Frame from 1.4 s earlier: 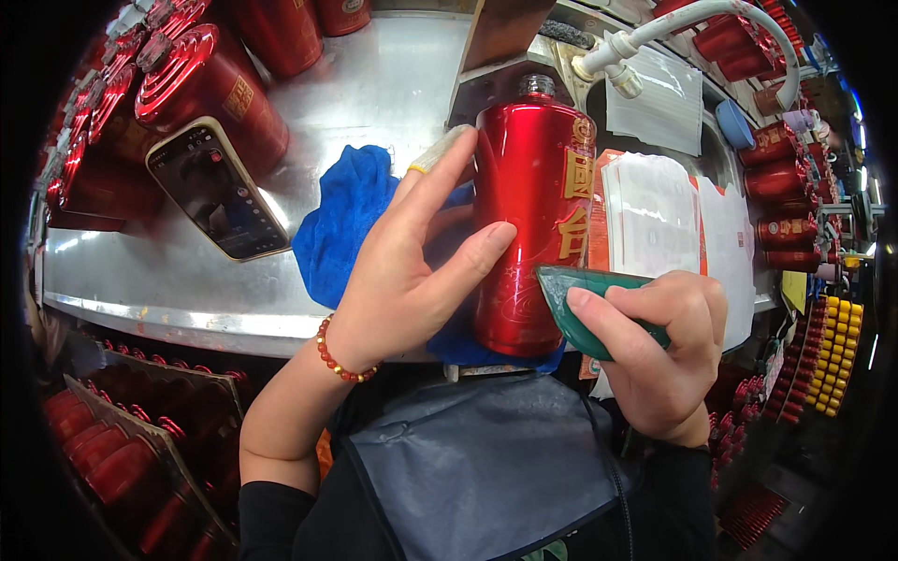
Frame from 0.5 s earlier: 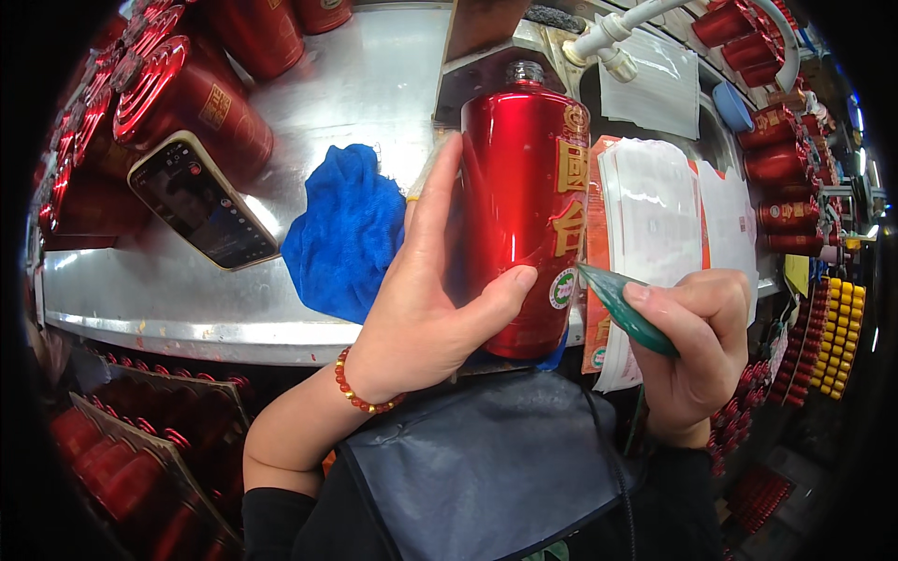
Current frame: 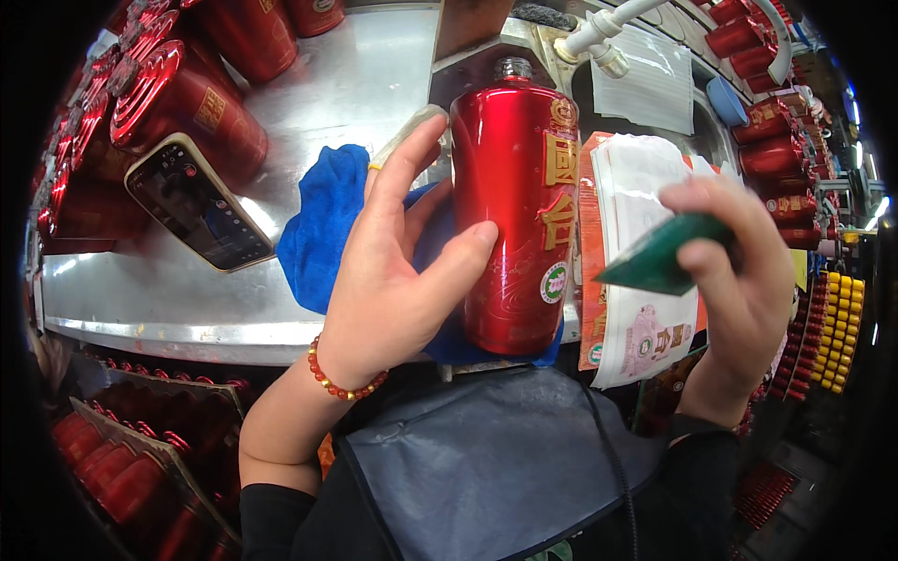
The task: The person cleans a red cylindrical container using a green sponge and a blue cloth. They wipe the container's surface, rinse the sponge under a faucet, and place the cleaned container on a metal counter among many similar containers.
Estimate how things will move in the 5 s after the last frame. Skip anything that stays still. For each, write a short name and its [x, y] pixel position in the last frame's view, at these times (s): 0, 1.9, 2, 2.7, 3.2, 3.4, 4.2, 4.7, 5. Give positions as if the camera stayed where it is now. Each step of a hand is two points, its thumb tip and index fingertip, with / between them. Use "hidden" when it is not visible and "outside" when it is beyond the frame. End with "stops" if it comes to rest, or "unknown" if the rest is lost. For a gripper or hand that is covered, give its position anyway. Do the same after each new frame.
green scraper: [662, 255] [619, 279] [620, 278] [621, 280] [617, 283] [617, 279] [615, 285] [614, 289] [630, 271]
right hand: [668, 256]/[666, 193] [553, 230]/[576, 204] stops

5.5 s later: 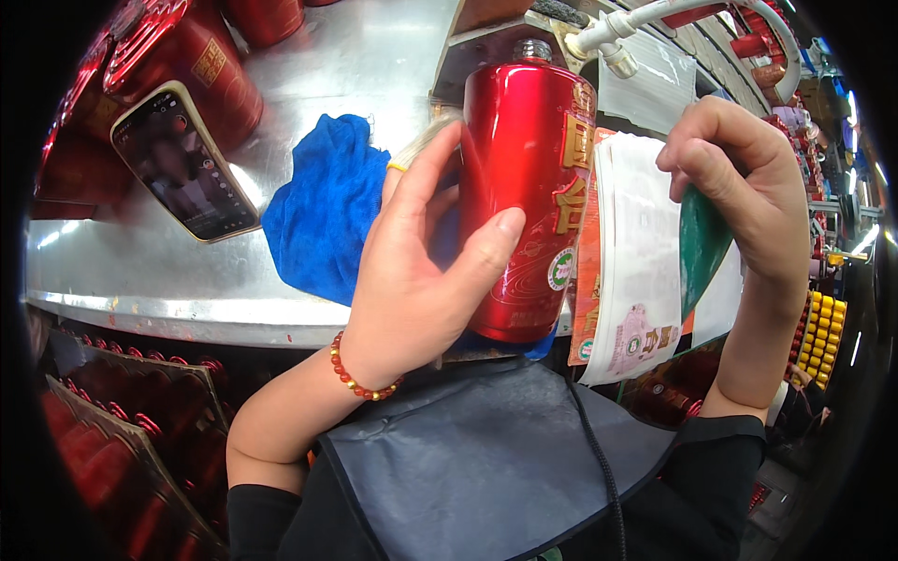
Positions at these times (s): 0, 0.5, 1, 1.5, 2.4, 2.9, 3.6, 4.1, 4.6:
green scraper: [702, 245] [675, 265] [567, 307] [559, 304] [623, 285] [646, 245] [586, 257] [632, 97] [604, 129]
left hand: [524, 229]/[453, 132] [534, 236]/[454, 127] [494, 303]/[451, 150] [509, 311]/[474, 159] [489, 312]/[465, 171] [495, 340]/[455, 163] [528, 341]/[465, 133] unknown
right hand: [669, 148]/[664, 166] [651, 175]/[639, 191] [590, 299]/[582, 261] [582, 356]/[553, 315] [592, 298]/[610, 279] [630, 251]/[641, 217] [591, 260]/[581, 212] [609, 137]/[602, 92] [593, 135]/[583, 85]

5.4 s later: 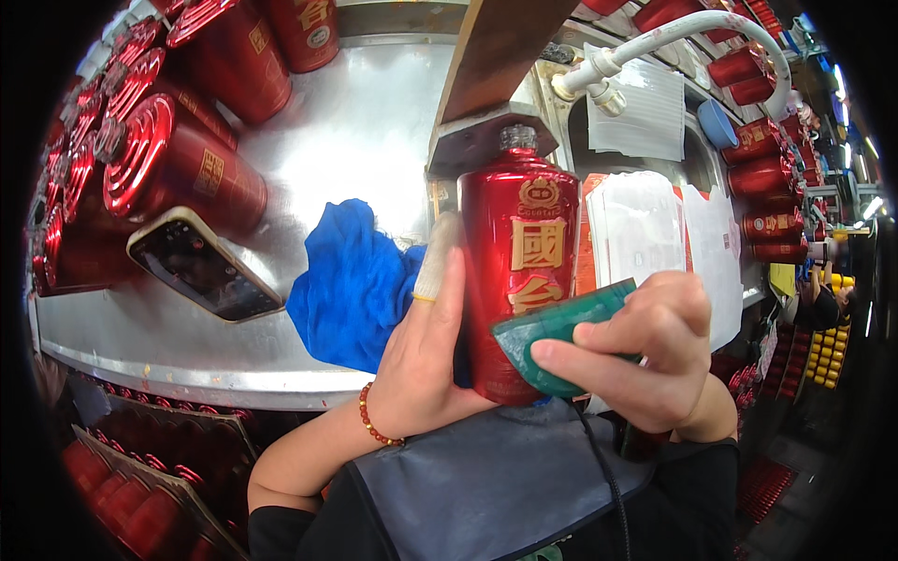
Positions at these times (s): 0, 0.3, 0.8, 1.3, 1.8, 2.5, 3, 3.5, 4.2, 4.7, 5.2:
red bottle with gold lettering: [518, 269] [521, 266] [519, 266] [516, 269] [516, 266] [503, 266] [495, 267] [509, 261] [515, 266] [510, 266] [503, 265]
green scraper: [558, 334] [568, 315] [565, 330] [564, 349] [567, 337] [613, 296] [632, 268] [541, 386] [555, 372] [544, 384] [551, 368]
right hand: [594, 372]/[558, 334] [598, 374]/[559, 332] [596, 373]/[559, 339] [602, 359]/[584, 328] [594, 357]/[571, 329] [599, 302]/[606, 283] [609, 290]/[616, 263] [574, 407]/[551, 387] [593, 400]/[562, 373] [587, 400]/[564, 374] [584, 385]/[567, 362]

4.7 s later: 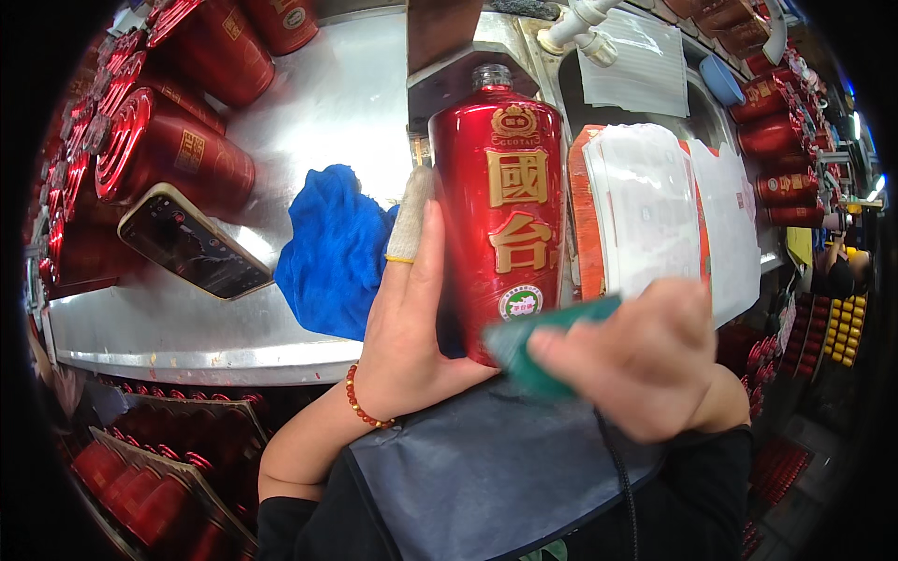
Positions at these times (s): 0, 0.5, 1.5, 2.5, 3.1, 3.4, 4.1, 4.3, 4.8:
red bottle with gold lettering: [501, 220] [493, 220] [492, 221] [506, 228] [503, 231] [489, 228] [478, 226] [475, 224] [469, 221]
green scraper: [540, 346] [547, 329] [557, 285] [553, 165] [579, 186] [579, 202] [598, 189] [578, 238] [559, 293]
left hand: [511, 344]/[435, 193] [507, 345]/[431, 194] [513, 349]/[423, 198] [517, 347]/[442, 204] [517, 348]/[441, 204] [506, 354]/[429, 205] [498, 350]/[418, 203] [492, 351]/[419, 203] [484, 343]/[416, 196]
right hand: [591, 366]/[560, 334] [587, 349]/[563, 319] [593, 317]/[575, 275] [556, 186]/[541, 144] [580, 175]/[577, 136] [585, 191]/[584, 154] [588, 198]/[592, 170] [584, 237]/[588, 205] [573, 314]/[576, 292]

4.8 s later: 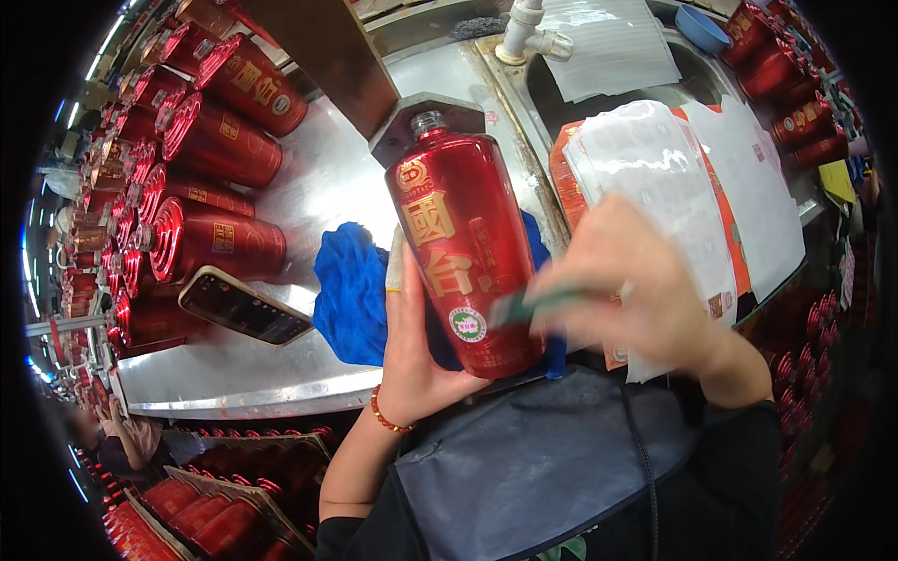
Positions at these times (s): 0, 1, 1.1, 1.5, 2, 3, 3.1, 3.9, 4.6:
red bottle with gold lettering: [464, 250] [459, 252] [457, 256] [454, 254] [450, 255] [462, 253] [459, 256] [473, 249] [488, 245]
green scraper: [540, 303] [524, 406] [593, 280] [771, 183] [742, 135] [710, 103] [698, 101] [705, 182] [624, 456]
clear decal with gold emblem: hidden [780, 148] [780, 148] [780, 148] [755, 129] [701, 96] [690, 94] [647, 36] [506, 443]
left hand: [506, 358]/[406, 240] [506, 351]/[393, 264] [502, 352]/[420, 270] [491, 356]/[381, 270] [504, 365]/[386, 273] [510, 361]/[410, 277] [509, 363]/[410, 279] [521, 351]/[422, 262] [514, 350]/[432, 241]
right hand: [563, 320]/[554, 299] [561, 390]/[541, 361] [616, 293]/[593, 253] [754, 146]/[757, 147] [717, 123]/[703, 101] [683, 95]/[682, 88] [672, 92]/[672, 85] [661, 102]/[654, 101] [573, 392]/[548, 381]

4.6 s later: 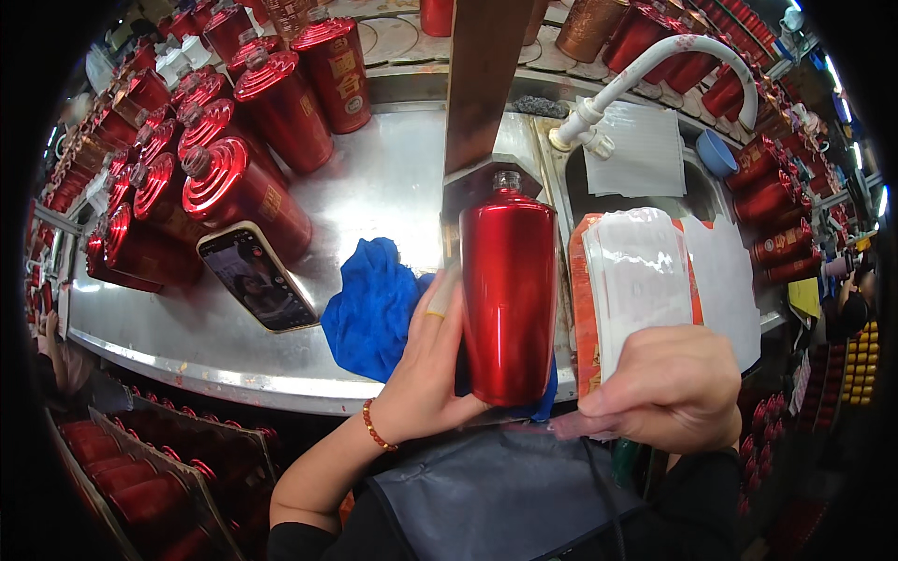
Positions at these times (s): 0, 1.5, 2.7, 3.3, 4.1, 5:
green scraper: [627, 460] [573, 357] [583, 402] [584, 391] [571, 407] hidden
clear decal with gold emblem: [572, 425] [506, 315] [519, 318] [514, 318] [531, 322] [534, 321]
left hand: [502, 392]/[466, 278] [522, 332]/[458, 231] [484, 332]/[453, 262] [475, 319]/[462, 258] [472, 319]/[455, 262] [524, 368]/[523, 344]
right hand: [585, 414]/[578, 398] [537, 276]/[539, 262] [532, 363]/[538, 261] [544, 336]/[545, 314] [553, 354]/[556, 328] [559, 364]/[563, 345]

